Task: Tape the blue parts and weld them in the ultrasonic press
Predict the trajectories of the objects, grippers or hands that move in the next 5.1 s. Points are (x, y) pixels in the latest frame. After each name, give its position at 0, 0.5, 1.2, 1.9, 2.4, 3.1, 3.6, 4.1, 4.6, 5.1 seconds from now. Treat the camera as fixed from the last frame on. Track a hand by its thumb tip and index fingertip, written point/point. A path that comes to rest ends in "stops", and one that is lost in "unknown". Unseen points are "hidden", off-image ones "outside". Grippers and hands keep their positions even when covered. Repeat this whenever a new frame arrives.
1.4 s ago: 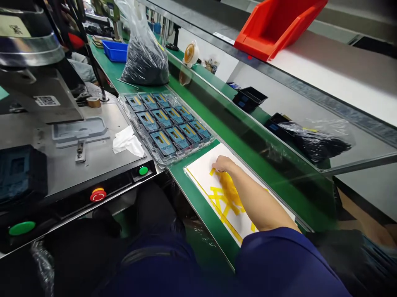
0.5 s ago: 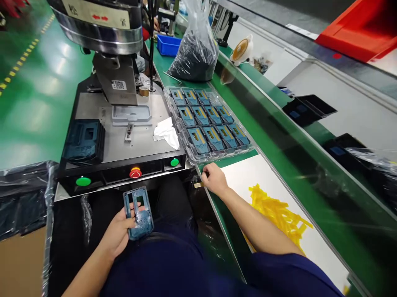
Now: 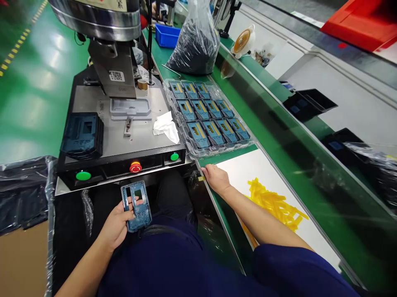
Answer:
blue plastic housing: (136, 205) (137, 204) (134, 202) (140, 199) (137, 196) (137, 165) (141, 108) (135, 107) stops
yellow tape strip: (202, 178) (177, 186) (125, 202) (124, 197) (124, 198) (123, 171) (133, 110) (126, 108) stops
left hand: (138, 216)/(138, 198) (137, 205)/(137, 197) (115, 196)/(129, 193) (123, 195)/(136, 190) (122, 196)/(134, 190) (117, 199)/(127, 190) (103, 206)/(117, 197) (96, 206)/(115, 198) (110, 196)/(112, 190) (117, 191)/(110, 176)
right hand: (202, 169)/(206, 172) (200, 177)/(201, 178) (137, 192)/(138, 188) (133, 210)/(131, 209) (131, 214)/(132, 205) (145, 177)/(135, 156) (146, 114)/(141, 101) (136, 109)/(134, 105) (135, 114)/(134, 110) (164, 158)/(169, 164)

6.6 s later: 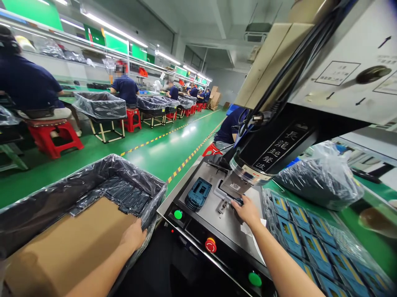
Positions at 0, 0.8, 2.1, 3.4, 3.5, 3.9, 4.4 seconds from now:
blue plastic housing: (231, 194) (229, 191) (199, 278) (192, 289) (193, 290) (191, 292) (190, 288)
yellow tape strip: hidden (226, 192) (203, 270) (194, 278) stops
left hand: (145, 229)/(142, 223) (145, 229)/(143, 223) (180, 246)/(179, 238) (192, 272)/(190, 259) (190, 266)/(190, 260) (192, 267)/(190, 259) (191, 275)/(187, 259)
right hand: (233, 200)/(237, 198) (232, 195)/(233, 199) (209, 268)/(210, 285) (202, 281)/(196, 273) stops

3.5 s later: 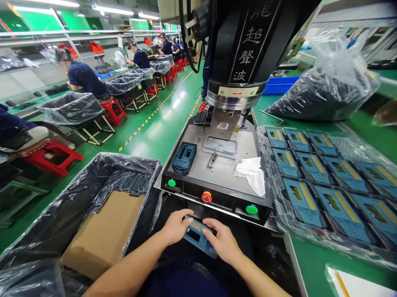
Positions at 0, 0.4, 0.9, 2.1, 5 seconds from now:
blue plastic housing: (199, 236) (197, 238) (196, 235) (216, 219) (349, 149)
yellow tape strip: (196, 229) (196, 228) (196, 228) (211, 207) (356, 147)
left hand: (193, 220)/(194, 215) (193, 220)/(192, 214) (195, 226)/(191, 215) (189, 209)/(189, 205) unknown
right hand: (204, 229)/(201, 223) (203, 229)/(201, 223) (204, 228)/(199, 224) (230, 247)/(226, 213) outside

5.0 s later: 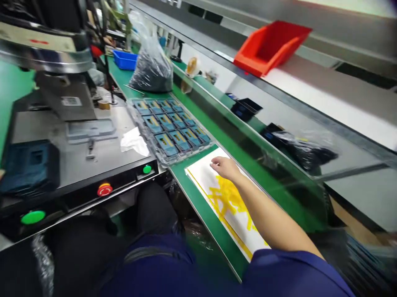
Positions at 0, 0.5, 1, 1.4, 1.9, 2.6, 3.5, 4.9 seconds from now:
blue plastic housing: (26, 166) (51, 201) (75, 235) (105, 237) (117, 220) (114, 219) (124, 218) (111, 143)
yellow tape strip: hidden hidden (188, 161) (128, 189) (105, 218) (106, 225) (113, 217) (104, 149)
right hand: (212, 165)/(211, 163) (221, 181)/(217, 178) (194, 158)/(196, 157) (142, 184)/(145, 181) (124, 211)/(119, 212) (126, 228)/(115, 230) (124, 231)/(122, 230) (124, 152)/(113, 133)

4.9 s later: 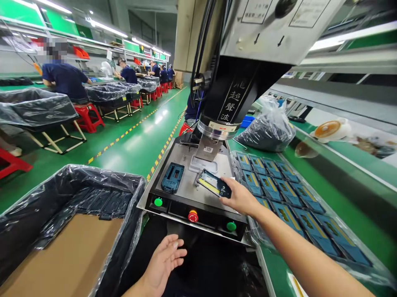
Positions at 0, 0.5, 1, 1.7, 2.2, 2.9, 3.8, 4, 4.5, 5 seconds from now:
blue plastic housing: (215, 184) (205, 163) stops
yellow tape strip: (211, 187) (203, 165) stops
left hand: (176, 241)/(178, 237) (165, 236)/(166, 234) (167, 235)/(167, 234) (168, 230)/(165, 225) (166, 206)/(166, 208) (163, 205)/(163, 208) (132, 222)/(129, 220) stops
right hand: (221, 197)/(219, 178) (213, 171)/(210, 165) (205, 165)/(205, 163) (209, 188)/(208, 185) (223, 229)/(223, 237) (224, 231)/(221, 233) (226, 221)/(224, 219) (223, 198)/(222, 197) (211, 173)/(213, 170) (205, 167)/(207, 167)

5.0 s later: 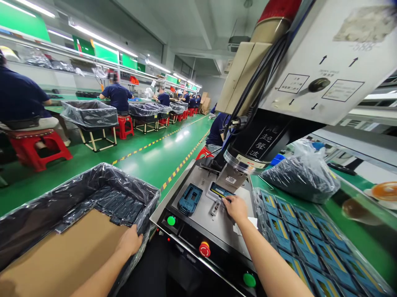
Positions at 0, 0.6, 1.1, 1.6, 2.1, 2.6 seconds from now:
blue plastic housing: (222, 192) (222, 198) (200, 282) (192, 288) (193, 293) (190, 295)
yellow tape strip: (219, 194) (212, 227) (201, 279) (191, 283) (190, 285) (190, 282)
left hand: (140, 234)/(138, 232) (140, 234)/(137, 231) (185, 272)/(184, 244) (184, 277)/(182, 274) (192, 290)/(179, 254) (186, 262)/(182, 260)
right hand: (224, 198)/(225, 199) (224, 204)/(222, 206) (208, 276)/(212, 293) (198, 286)/(194, 284) (197, 285)/(188, 282) (197, 283)/(188, 279)

